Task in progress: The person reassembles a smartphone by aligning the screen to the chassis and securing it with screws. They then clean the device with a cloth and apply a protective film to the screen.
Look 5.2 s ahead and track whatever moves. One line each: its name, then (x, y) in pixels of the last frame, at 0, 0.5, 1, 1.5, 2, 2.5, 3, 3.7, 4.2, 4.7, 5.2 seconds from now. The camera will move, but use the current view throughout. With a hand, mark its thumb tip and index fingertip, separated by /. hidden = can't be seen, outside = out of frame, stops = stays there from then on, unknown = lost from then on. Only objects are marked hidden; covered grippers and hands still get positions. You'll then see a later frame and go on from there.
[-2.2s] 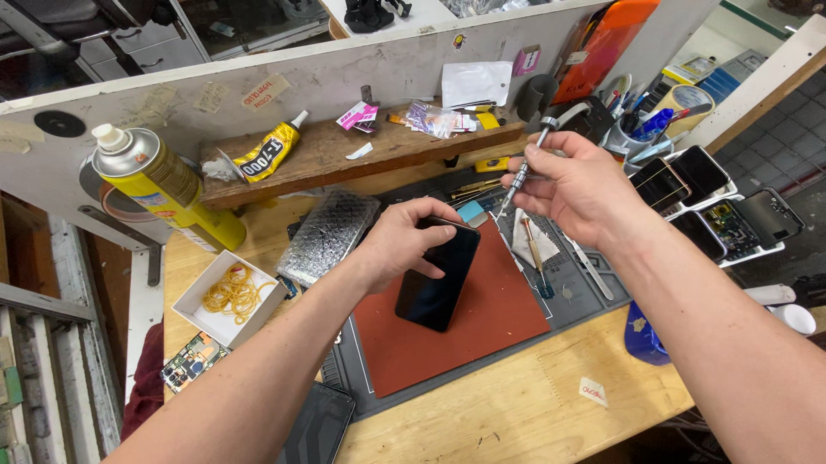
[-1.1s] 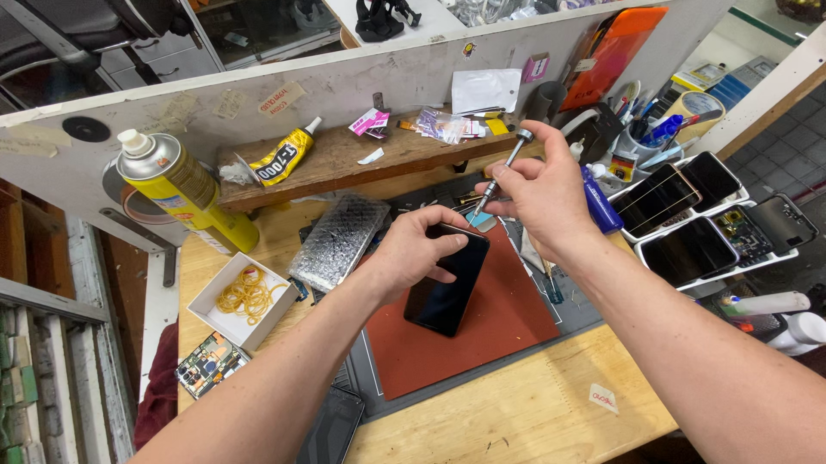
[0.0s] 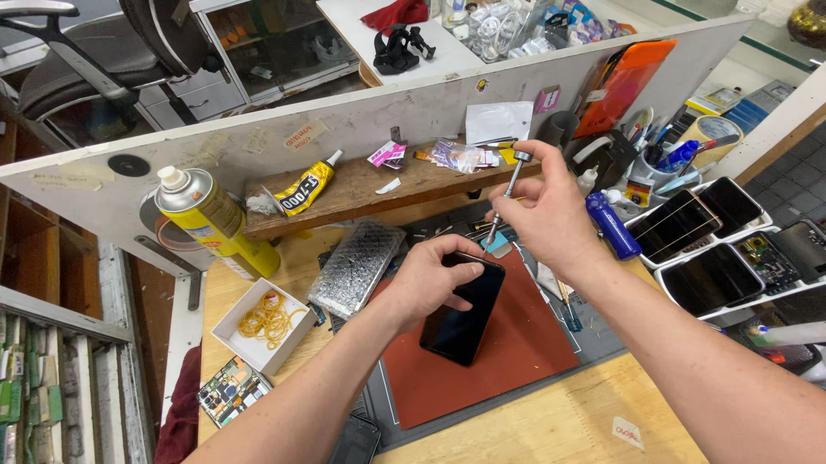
gold smartphone: (462, 311) (462, 311) (462, 312) (462, 312) (461, 310) (461, 310) (460, 311) (452, 313) (437, 313) (421, 268) (445, 304)
silver precision screwdriver: (506, 200) (508, 201) (508, 202) (504, 201) (505, 204) (496, 199) (507, 204) (489, 204) (530, 192) (552, 251) hidden
left hand: (482, 268)/(484, 263) (481, 268)/(483, 262) (481, 267)/(482, 263) (482, 269)/(482, 263) (480, 269)/(480, 262) (481, 269)/(481, 262) (478, 269)/(478, 262) (469, 272)/(470, 263) (445, 263)/(448, 259) (369, 265)/(376, 263) (417, 267)/(469, 289)
right hand: (496, 202)/(516, 149) (498, 200)/(519, 152) (502, 202)/(518, 153) (496, 206)/(517, 153) (499, 207)/(520, 153) (486, 209)/(505, 148) (496, 210)/(521, 152) (485, 210)/(501, 150) (528, 203)/(559, 144) (535, 257)/(546, 245) (485, 262)/(466, 244)

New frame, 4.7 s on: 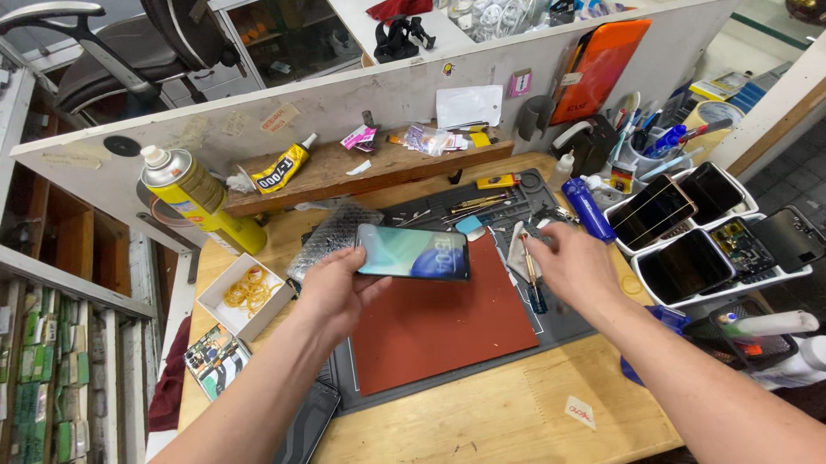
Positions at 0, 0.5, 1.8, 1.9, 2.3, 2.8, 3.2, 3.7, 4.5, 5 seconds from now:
gold smartphone: (413, 253) (428, 286) (441, 294) (431, 292) (411, 288) (429, 280) (391, 280) (275, 287) (278, 292) (320, 279)
silver precision screwdriver: (547, 240) hidden (559, 267) stops
small white cleaning cloth: (521, 254) (521, 254) (521, 254) (523, 249) (526, 239) (528, 235) (412, 242) (203, 183) (145, 151) (162, 268)
left hand: (361, 248)/(369, 247) (397, 248)/(450, 271) (407, 243)/(472, 268) (397, 238)/(462, 261) (381, 245)/(430, 259) (399, 233)/(454, 251) (358, 238)/(417, 245) (239, 246)/(297, 250) (249, 246)/(304, 255) (299, 230)/(336, 235)
right hand: (527, 245)/(541, 234) (470, 247)/(455, 230) (471, 271)/(463, 281) (500, 252)/(500, 254) (531, 261)/(533, 254) (532, 217)/(524, 218) (429, 234)/(420, 224) (271, 164)/(264, 156) (235, 141)/(227, 134) (307, 272)/(291, 262)

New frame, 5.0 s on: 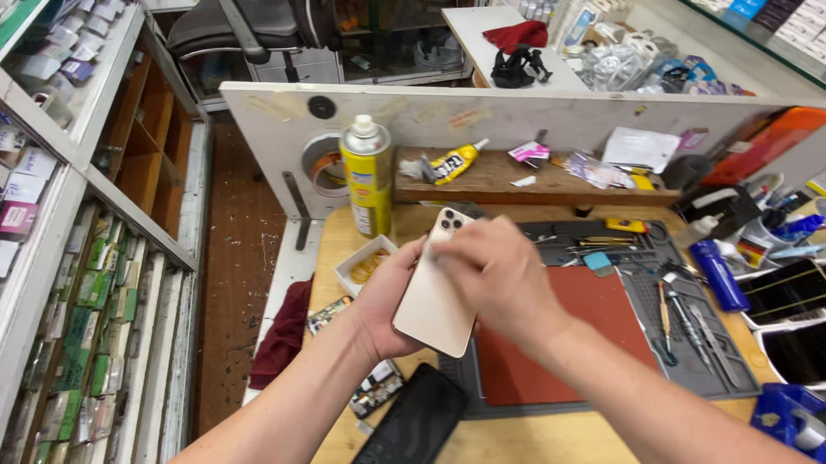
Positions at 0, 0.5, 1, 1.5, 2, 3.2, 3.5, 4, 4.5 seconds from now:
gold smartphone: (441, 284) (544, 299) (568, 307) (517, 320) (512, 315) (506, 340) (540, 307) (562, 306) (551, 292)
small white cleaning cloth: (438, 250) (608, 288) (643, 250) (547, 319) (565, 292) (555, 321) (610, 285) (628, 259) (623, 257)
left hand: (429, 231)/(471, 245) (534, 249)/(581, 268) (579, 260)/(605, 284) (554, 277)/(561, 288) (536, 277)/(544, 297) (530, 299)/(539, 321) (540, 255)/(579, 297) (555, 248)/(607, 282) (544, 235)/(598, 262)
right hand: (447, 275)/(436, 261) (567, 291)/(561, 275) (612, 264)/(608, 245) (567, 323)/(553, 302) (569, 303)/(560, 284) (554, 323)/(541, 307) (614, 270)/(596, 257) (629, 248)/(603, 236) (623, 241)/(599, 230)

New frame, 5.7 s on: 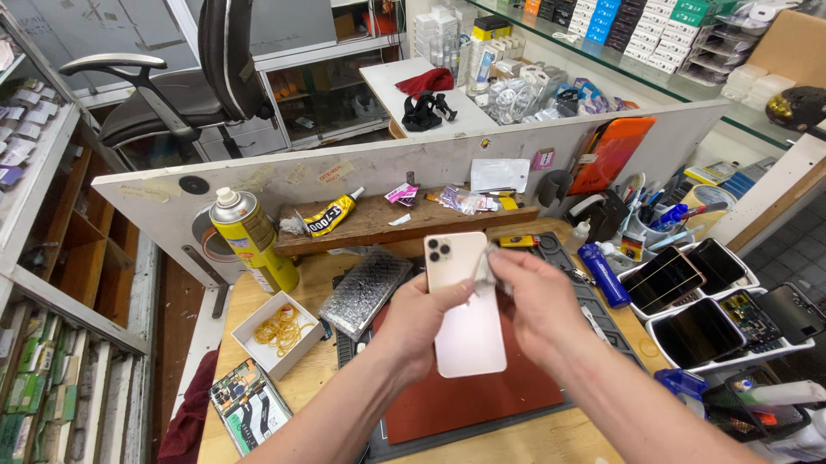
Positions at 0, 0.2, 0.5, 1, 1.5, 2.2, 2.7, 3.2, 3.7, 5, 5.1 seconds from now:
gold smartphone: (465, 304) (448, 285) (464, 306) (447, 287) (417, 286) (451, 305) (446, 299) (471, 321) (463, 313) (455, 304) (455, 306)
small white cleaning cloth: (485, 268) (474, 285) (472, 274) (476, 286) (435, 294) (475, 314) (523, 302) (489, 256) (445, 289) (428, 337) (459, 300)
left hand: (467, 280)/(468, 274) (444, 266)/(446, 258) (457, 284)/(460, 274) (439, 265)/(447, 255) (421, 248)/(439, 262) (428, 272)/(469, 273) (415, 255)/(473, 276) (453, 261)/(502, 293) (451, 246)/(493, 281) (462, 262)/(473, 272) (464, 265)/(474, 280)
right hand: (492, 257)/(484, 254) (485, 274)/(477, 271) (480, 265)/(475, 265) (478, 271)/(473, 272) (444, 305)/(444, 290) (480, 323)/(480, 307) (529, 309)/(527, 300) (482, 276)/(477, 265) (458, 307)/(449, 290) (461, 349)/(440, 332) (471, 306)/(459, 288)

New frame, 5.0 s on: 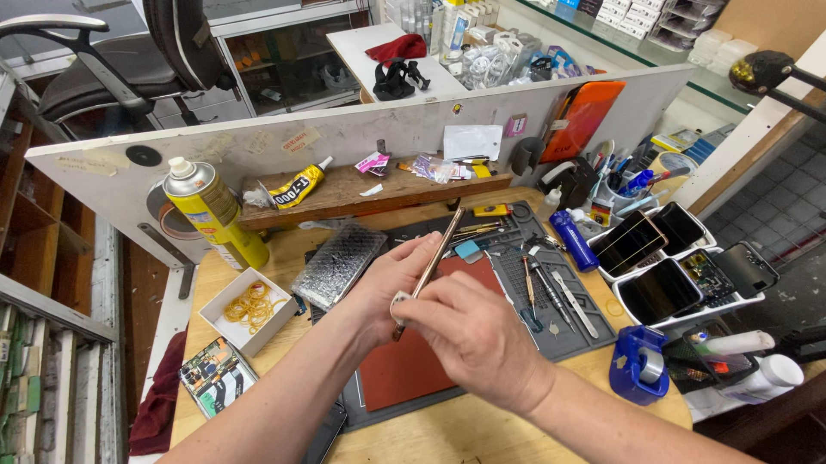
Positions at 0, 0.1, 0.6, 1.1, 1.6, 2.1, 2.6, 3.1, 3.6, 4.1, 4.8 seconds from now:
gold smartphone: (429, 273) (429, 275) (432, 284) (426, 292) (426, 292) (431, 289) (400, 273) (396, 283) (395, 274) (401, 270) (435, 262)
small white cleaning cloth: (400, 305) (431, 268) (454, 234) (451, 226) (480, 246) (478, 234) (466, 243) (431, 219) (462, 237) (481, 216) (462, 234)
left hand: (434, 230)/(446, 241) (436, 234)/(447, 249) (446, 241)/(456, 264) (434, 248)/(453, 266) (436, 241)/(466, 271) (437, 239)/(469, 270) (396, 223)/(441, 245) (382, 232)/(432, 252) (387, 224)/(440, 240) (386, 215)/(452, 231) (435, 240)/(442, 234)
right hand: (434, 316)/(412, 301) (443, 273)/(431, 256) (459, 249)/(453, 232) (459, 241)/(453, 225) (484, 226)/(472, 219) (488, 224)/(476, 218) (466, 223)/(452, 217) (433, 202)/(419, 198) (461, 220)/(450, 214) (491, 199)/(479, 197) (461, 228)/(458, 228)

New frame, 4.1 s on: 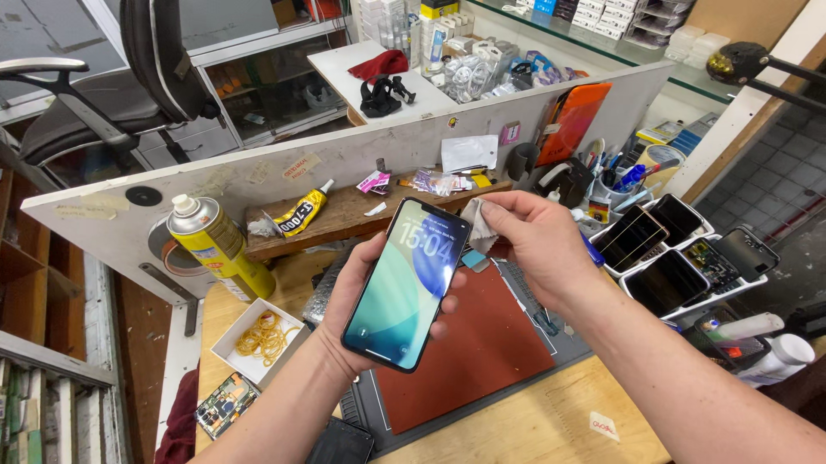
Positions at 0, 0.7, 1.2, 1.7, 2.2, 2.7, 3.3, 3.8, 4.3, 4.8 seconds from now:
gold smartphone: (407, 285) (437, 273) (444, 275) (440, 264) (411, 268) (421, 275) (402, 262) (435, 282) (436, 296) (422, 294)
small white cleaning cloth: (479, 224) (462, 244) (464, 229) (460, 235) (430, 272) (420, 266) (457, 267) (444, 223) (418, 285) (394, 330)
left hand: (386, 232)/(453, 242) (436, 252)/(441, 245) (435, 247)/(443, 239) (431, 237)/(438, 232) (414, 223)/(429, 236) (400, 244)/(444, 245) (368, 232)/(419, 241) (392, 223)/(465, 254) (420, 251)/(461, 267) (410, 254)/(451, 266)
right hand: (487, 207)/(475, 206) (460, 237)/(457, 237) (459, 225)/(456, 226) (458, 229)/(457, 233) (435, 281)/(434, 269) (436, 285)/(432, 265) (467, 271)/(464, 255) (440, 235)/(439, 224) (430, 301)/(416, 291) (419, 340)/(409, 326)

